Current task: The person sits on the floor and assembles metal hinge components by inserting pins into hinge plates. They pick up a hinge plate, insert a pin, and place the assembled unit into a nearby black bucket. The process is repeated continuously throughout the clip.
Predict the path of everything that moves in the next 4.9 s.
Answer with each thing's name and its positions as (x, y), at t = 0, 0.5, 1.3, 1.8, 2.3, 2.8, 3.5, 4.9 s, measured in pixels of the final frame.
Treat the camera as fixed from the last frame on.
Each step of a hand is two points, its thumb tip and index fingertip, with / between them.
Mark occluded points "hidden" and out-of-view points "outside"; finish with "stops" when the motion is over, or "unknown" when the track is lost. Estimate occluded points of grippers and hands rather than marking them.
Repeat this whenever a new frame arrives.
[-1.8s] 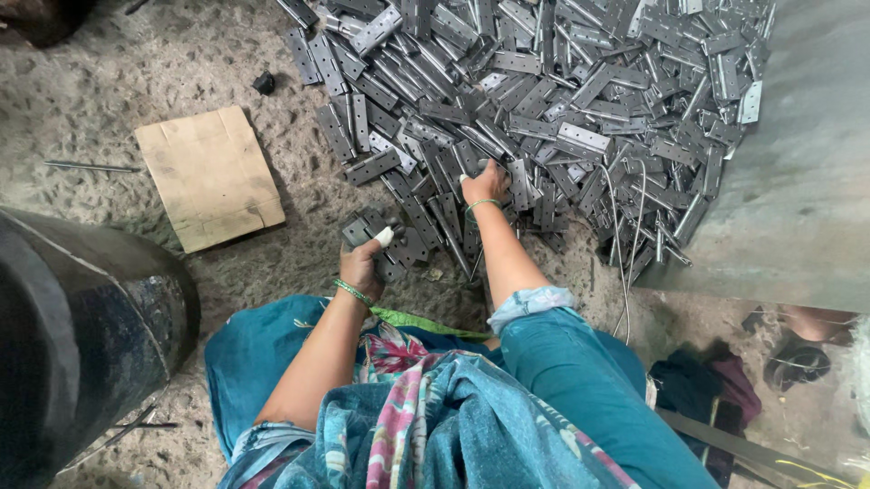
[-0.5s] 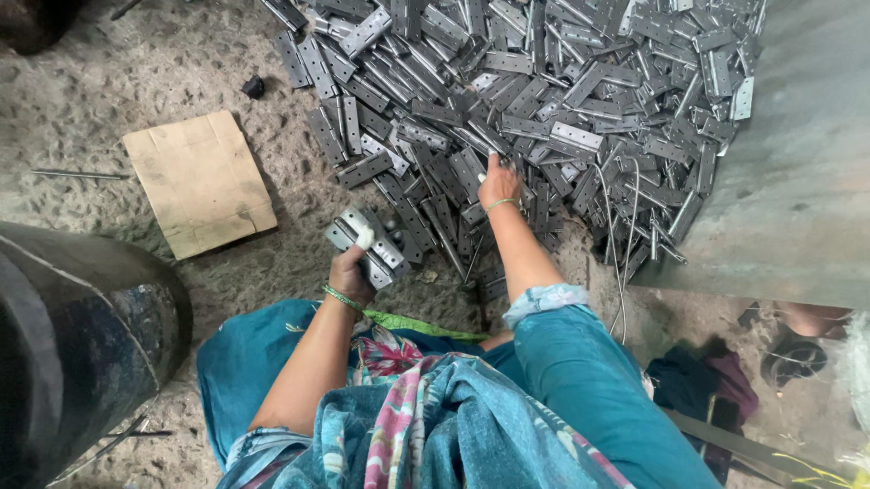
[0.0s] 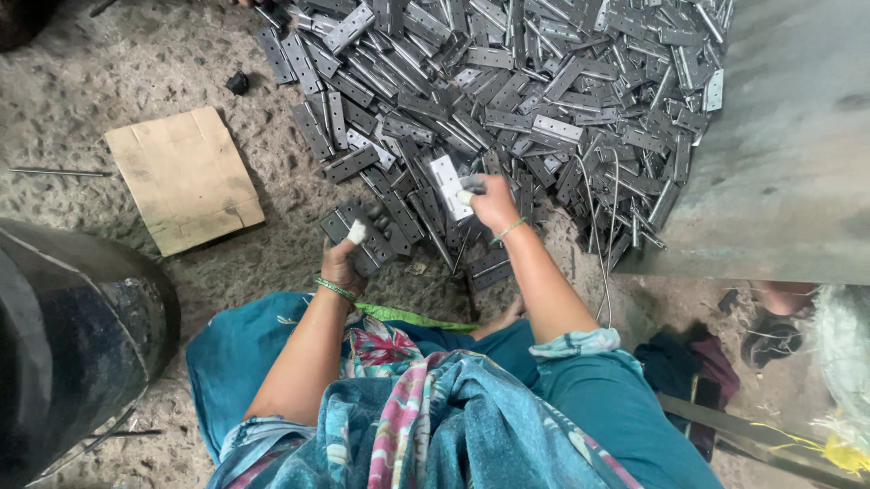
stack of open steel hinges: (357, 238) (371, 239) (355, 244) (344, 241) (329, 235) (326, 235) (312, 236) (346, 246)
steel hinge: hidden hidden (457, 210) (447, 202) (444, 225) stops
left hand: (358, 234)/(356, 215) (374, 242)/(376, 226) (358, 231)/(367, 221) (347, 228)/(357, 217) (332, 223)/(347, 209) (327, 225)/(343, 208) (314, 221)/(327, 201) (363, 241)/(354, 226)
right hand: (458, 195)/(457, 183) (428, 211)/(426, 198) (476, 214)/(480, 209) (472, 223)/(460, 215) (418, 258)/(415, 246) (402, 270)/(403, 258) (423, 260)/(424, 260) (398, 253)/(402, 236)

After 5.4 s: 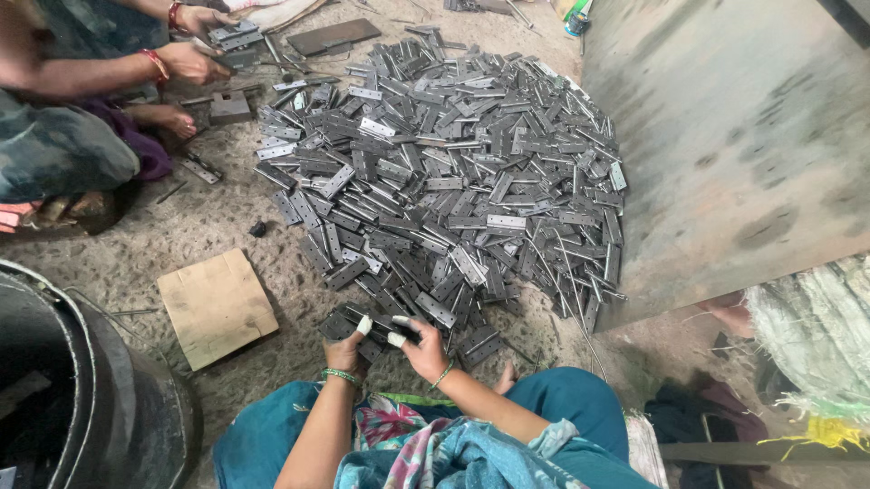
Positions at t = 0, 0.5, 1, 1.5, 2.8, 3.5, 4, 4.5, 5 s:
steel hinge: (390, 330) (392, 334) (394, 314) (357, 334) hidden hidden hidden hidden hidden
steel hinge: hidden hidden hidden hidden (444, 317) (405, 341) (406, 317) (372, 312) (391, 314)
left hand: (366, 326)/(355, 317) (369, 328)/(359, 316) (371, 332)/(365, 314) (337, 324)/(349, 307) (345, 316)/(341, 307) (340, 321)/(341, 308) (344, 327)/(344, 311) (360, 328)/(349, 309) (367, 328)/(355, 310)
right hand: (391, 338)/(392, 320) (405, 326)/(401, 323) (416, 325)/(411, 317) (371, 356)/(361, 335) (438, 305)/(429, 308) (417, 349)/(411, 337) (418, 333)/(414, 318) (398, 338)/(392, 320) (410, 321)/(407, 313)

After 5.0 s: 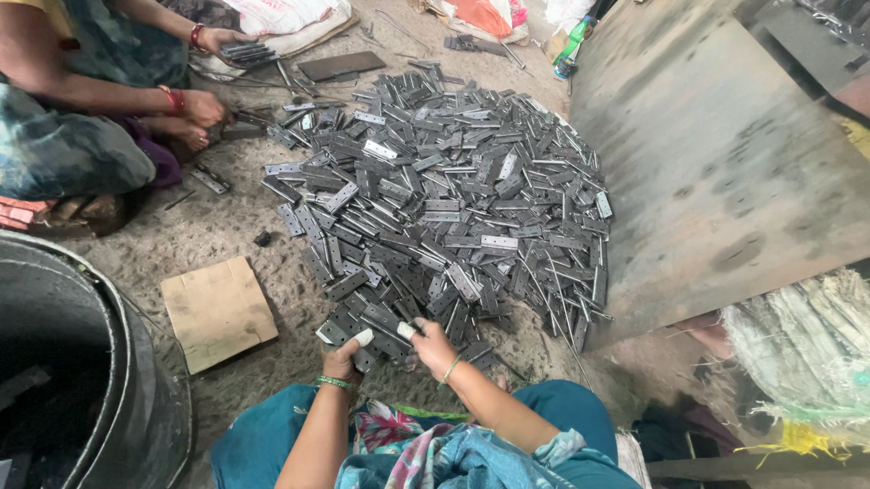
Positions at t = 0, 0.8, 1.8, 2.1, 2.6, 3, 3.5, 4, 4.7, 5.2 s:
stack of open steel hinges: (349, 337) (349, 337) (349, 334) (354, 341) (338, 345) (326, 344) (332, 343) (338, 345) (338, 338) (345, 339)
steel hinge: (387, 327) (386, 325) (367, 332) hidden hidden hidden hidden hidden hidden hidden
steel hinge: hidden hidden hidden (432, 302) (448, 316) (452, 321) (399, 357) (400, 344) (401, 322) (362, 325)
left hand: (364, 339)/(353, 322) (348, 341)/(352, 322) (358, 334)/(361, 325) (352, 339)/(361, 331) (339, 339)/(342, 330) (323, 339)/(331, 330) (332, 336)/(333, 322) (328, 341)/(337, 327) (340, 338)/(338, 327) (346, 338)/(344, 326)
right hand: (406, 334)/(403, 327) (406, 332)/(399, 333) (376, 347)/(370, 324) (424, 312)/(426, 296) (432, 337)/(464, 321) (451, 322)/(444, 323) (402, 363)/(394, 361) (404, 356)/(404, 345) (414, 345)/(408, 331) (389, 348)/(381, 330)

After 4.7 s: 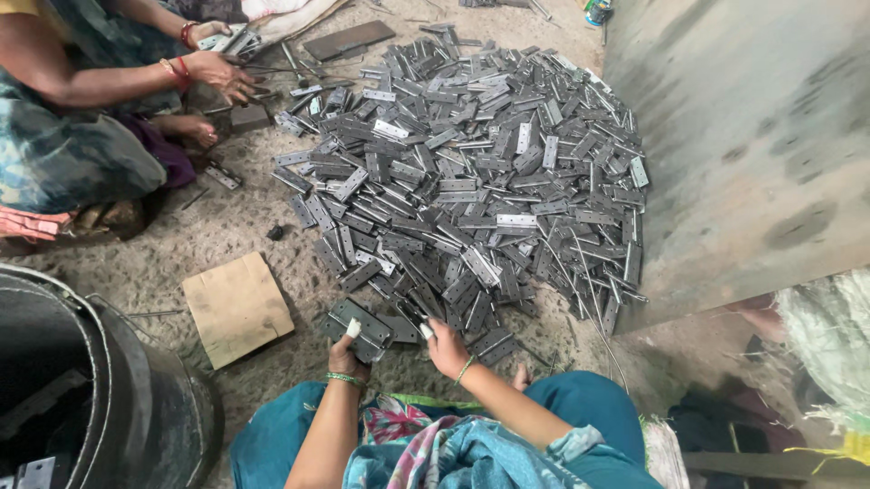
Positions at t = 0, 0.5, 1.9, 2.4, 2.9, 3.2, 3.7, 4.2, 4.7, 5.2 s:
stack of open steel hinges: (353, 330) (360, 332) (340, 322) (302, 323) (312, 321) (311, 324) (306, 326) (305, 331) (301, 328) (308, 328)
thick steel rod: (427, 311) (427, 311) (427, 311) (427, 311) (427, 311) (417, 300) (457, 252) (391, 305) (392, 308) (415, 304)
steel hinge: (415, 315) (366, 328) (374, 308) (359, 307) (371, 311) stops
left hand: (355, 330)/(354, 318) (361, 331)/(359, 318) (341, 323)/(340, 309) (302, 319)/(299, 309) (310, 319)/(309, 305) (310, 321)/(309, 309) (305, 323)/(305, 309) (304, 328)/(302, 316) (302, 326)/(301, 315) (309, 323)/(310, 310)
right hand: (430, 336)/(425, 322) (403, 342)/(395, 324) (425, 305)/(420, 295) (404, 326)/(395, 312) (427, 337)/(426, 312) (446, 329)/(446, 314) (462, 290)/(454, 288) (432, 331)/(427, 315) (433, 337)/(420, 320) (437, 329)/(425, 314)

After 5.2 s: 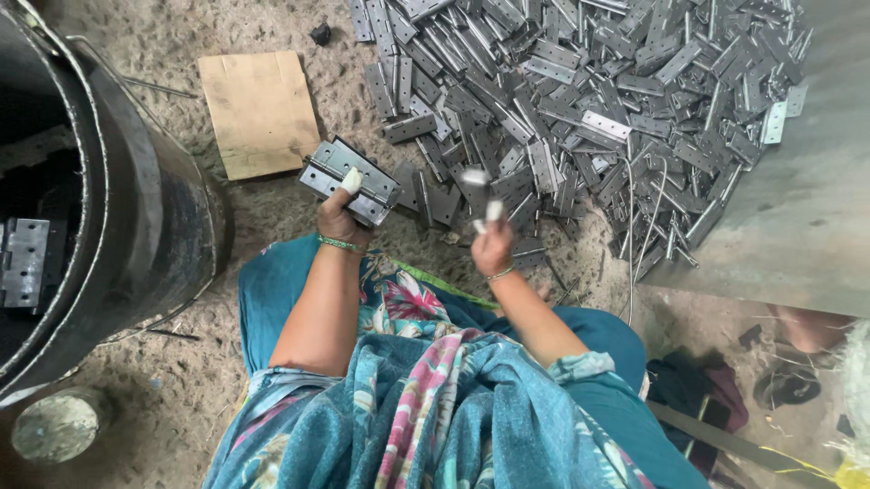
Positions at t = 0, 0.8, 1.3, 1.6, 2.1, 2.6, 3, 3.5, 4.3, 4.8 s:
thick steel rod: (478, 201) (457, 197) (484, 163) (499, 177) (528, 177) (528, 177) (528, 177) (528, 177) (506, 174) (416, 224)
steel hinge: (434, 201) (434, 201) (434, 201) (434, 201) (422, 181) (432, 176) (437, 182) (432, 193) stops
right hand: (479, 229)/(474, 209) (478, 236)/(472, 212) (491, 214)/(496, 194) (508, 212)/(514, 190) (427, 187)/(431, 167) (422, 192)/(450, 175) (434, 196)/(444, 187) (452, 196)/(471, 181) (510, 201)/(510, 190) (444, 262)/(433, 234)

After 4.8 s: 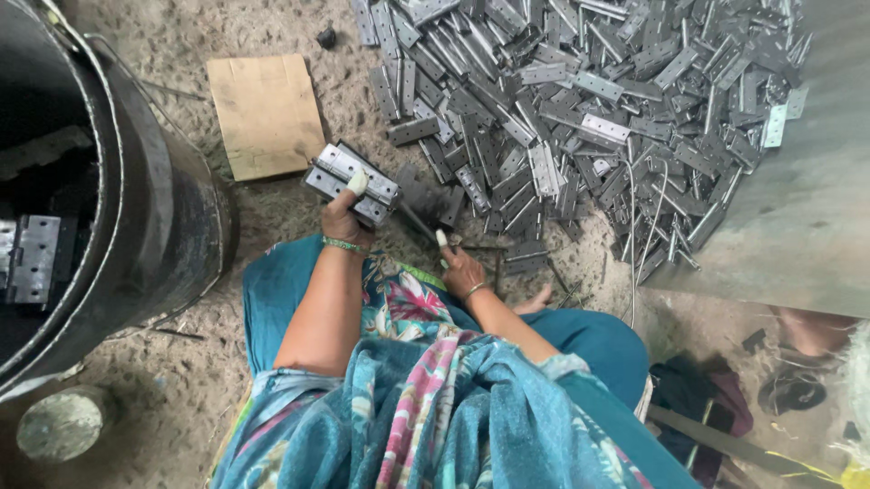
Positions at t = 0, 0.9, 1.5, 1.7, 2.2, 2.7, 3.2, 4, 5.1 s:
stack of open steel hinges: (353, 185) (369, 177) (376, 177) (373, 178) (385, 184) (407, 197) (463, 241) (437, 201) (432, 197)
thick steel rod: (421, 225) (527, 194) (527, 194) (527, 194) (527, 194) (527, 194) (527, 194) (527, 194) (532, 155)
steel hinge: (432, 201) (432, 201) (431, 198) (436, 199) (484, 166) (429, 177) hidden hidden hidden
left hand: (359, 178)/(359, 164) (352, 171)/(368, 157) (350, 175)/(366, 155) (352, 172)/(371, 156) (367, 178)/(390, 162) (406, 200)/(418, 189) (468, 240)/(461, 223) (441, 214)/(431, 177) (436, 213)/(429, 180)
right hand: (448, 265)/(438, 236) (476, 216)/(460, 188) (451, 214)/(428, 183) (455, 194)/(439, 184) (481, 182)/(490, 176) (427, 210)/(439, 186) (465, 257)/(469, 218) (450, 219)/(460, 193) (509, 223)/(510, 213)

